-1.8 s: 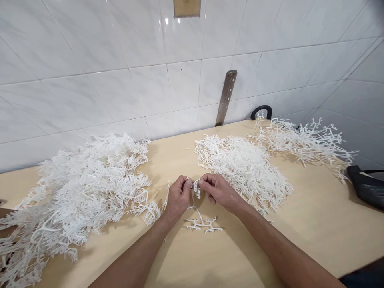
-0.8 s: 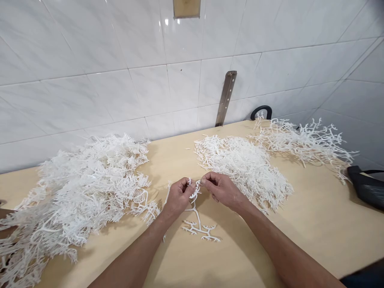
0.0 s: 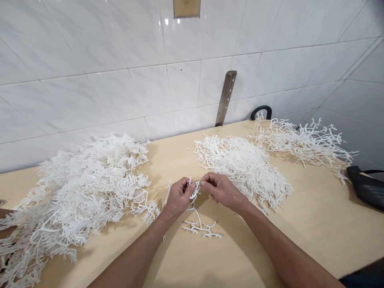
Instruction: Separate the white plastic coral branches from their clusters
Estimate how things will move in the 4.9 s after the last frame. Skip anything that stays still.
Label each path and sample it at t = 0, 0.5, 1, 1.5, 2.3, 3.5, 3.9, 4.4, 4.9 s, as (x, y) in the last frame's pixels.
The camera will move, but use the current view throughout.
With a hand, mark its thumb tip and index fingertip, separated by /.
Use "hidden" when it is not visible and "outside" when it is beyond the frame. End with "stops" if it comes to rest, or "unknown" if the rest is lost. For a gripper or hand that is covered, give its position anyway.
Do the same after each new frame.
right hand: (201, 182)/(202, 187) (202, 183)/(201, 186) (218, 170)/(217, 167) (198, 182)/(197, 185) (218, 170)/(218, 172) (197, 183)/(195, 185) (198, 183)/(196, 186) (217, 169)/(217, 168) (197, 184)/(195, 184)

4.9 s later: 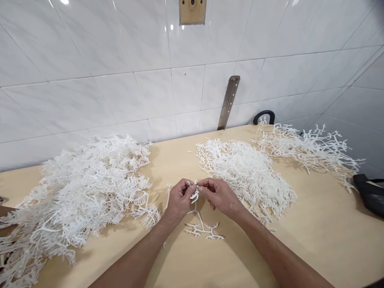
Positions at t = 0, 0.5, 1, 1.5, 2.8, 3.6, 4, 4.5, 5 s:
left hand: (197, 185)/(195, 190) (198, 187)/(196, 191) (199, 187)/(196, 191) (201, 197)/(195, 178) (195, 194)/(195, 185) (202, 188)/(197, 190) (201, 187)/(196, 195) (197, 186)/(193, 195) (192, 184)/(190, 192)
right hand: (199, 187)/(196, 188) (201, 189)/(200, 193) (200, 191)/(202, 191) (203, 185)/(207, 185) (200, 191)/(202, 190) (200, 188)/(203, 189) (201, 191)/(203, 191) (202, 192)/(203, 193) (221, 175)/(221, 175)

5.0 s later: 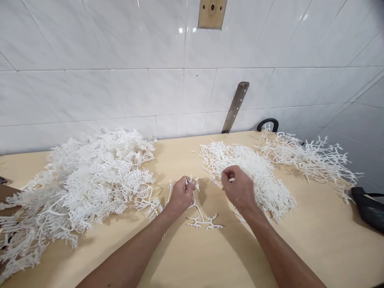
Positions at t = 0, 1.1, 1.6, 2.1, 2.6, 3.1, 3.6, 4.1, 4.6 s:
white plastic coral stem, mostly bare: (196, 206) (202, 207) (202, 203) (203, 204) (199, 201) (208, 188) (225, 208) (233, 222) (324, 148)
left hand: (196, 181)/(193, 188) (204, 185)/(200, 191) (204, 180)/(200, 187) (204, 181)/(200, 187) (197, 177)/(194, 184) (229, 230)/(232, 219) (211, 221)/(222, 226) (217, 216)/(237, 200) (205, 215)/(217, 209)
right hand: (225, 175)/(224, 175) (207, 189)/(206, 192) (224, 178)/(220, 175) (207, 187)/(205, 191) (209, 187)/(208, 191) (257, 168)/(255, 164) (242, 172)/(233, 175) (218, 220)/(214, 207) (312, 148)/(353, 136)

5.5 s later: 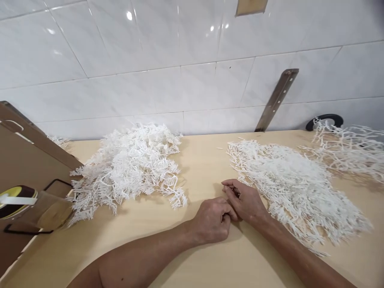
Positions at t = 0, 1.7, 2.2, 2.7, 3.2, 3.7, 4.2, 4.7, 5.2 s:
large leafy white plastic coral cluster: (171, 189) (171, 189) (171, 189) (171, 189) (168, 183) (204, 177) (203, 188) (206, 187) (207, 179)
small leafy white plastic coral cluster: hidden hidden hidden hidden hidden (161, 172) (160, 178) (176, 176) (174, 174)
right hand: (225, 187)/(222, 186) (228, 187)/(222, 185) (226, 187)/(223, 186) (224, 188)/(222, 188) (223, 188)/(221, 188) (209, 173)/(203, 167) (214, 188)/(215, 194) (234, 177)/(232, 178) (241, 176)/(237, 177)

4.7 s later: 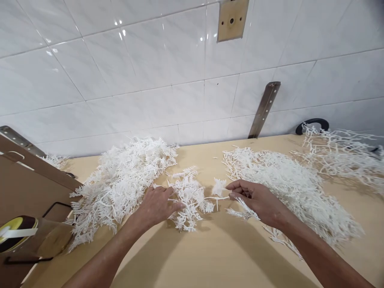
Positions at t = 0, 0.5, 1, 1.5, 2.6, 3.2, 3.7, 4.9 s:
large leafy white plastic coral cluster: (205, 200) (206, 192) (207, 192) (215, 194) (218, 182) (209, 198) (205, 199) hidden
small leafy white plastic coral cluster: (175, 192) (173, 190) (165, 196) (175, 212) (174, 217) (164, 223) (165, 228) (164, 223)
left hand: (183, 203)/(175, 197) (162, 181)/(160, 192) (162, 200)/(163, 194) (182, 197)/(190, 193) (199, 201)/(184, 207) (172, 193)/(153, 200) (188, 189)/(182, 202) (166, 199)/(166, 192)
right hand: (230, 192)/(228, 191) (235, 192)/(233, 192) (247, 185)/(243, 188) (247, 181)/(243, 176) (254, 173)/(251, 170) (255, 174)/(256, 180) (225, 187)/(223, 185) unknown

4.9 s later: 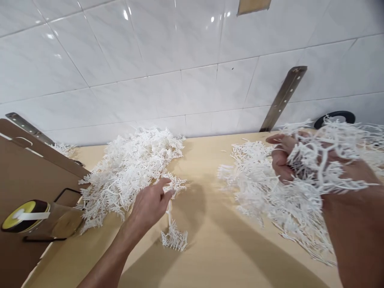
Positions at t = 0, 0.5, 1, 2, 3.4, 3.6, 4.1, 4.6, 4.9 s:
large leafy white plastic coral cluster: hidden hidden (293, 180) (281, 166) (218, 178) (217, 175) (215, 174) (226, 179) (230, 176)
left hand: (173, 189)/(173, 183) (176, 202)/(180, 191) (166, 189)/(176, 183) (136, 130)/(136, 128) unknown

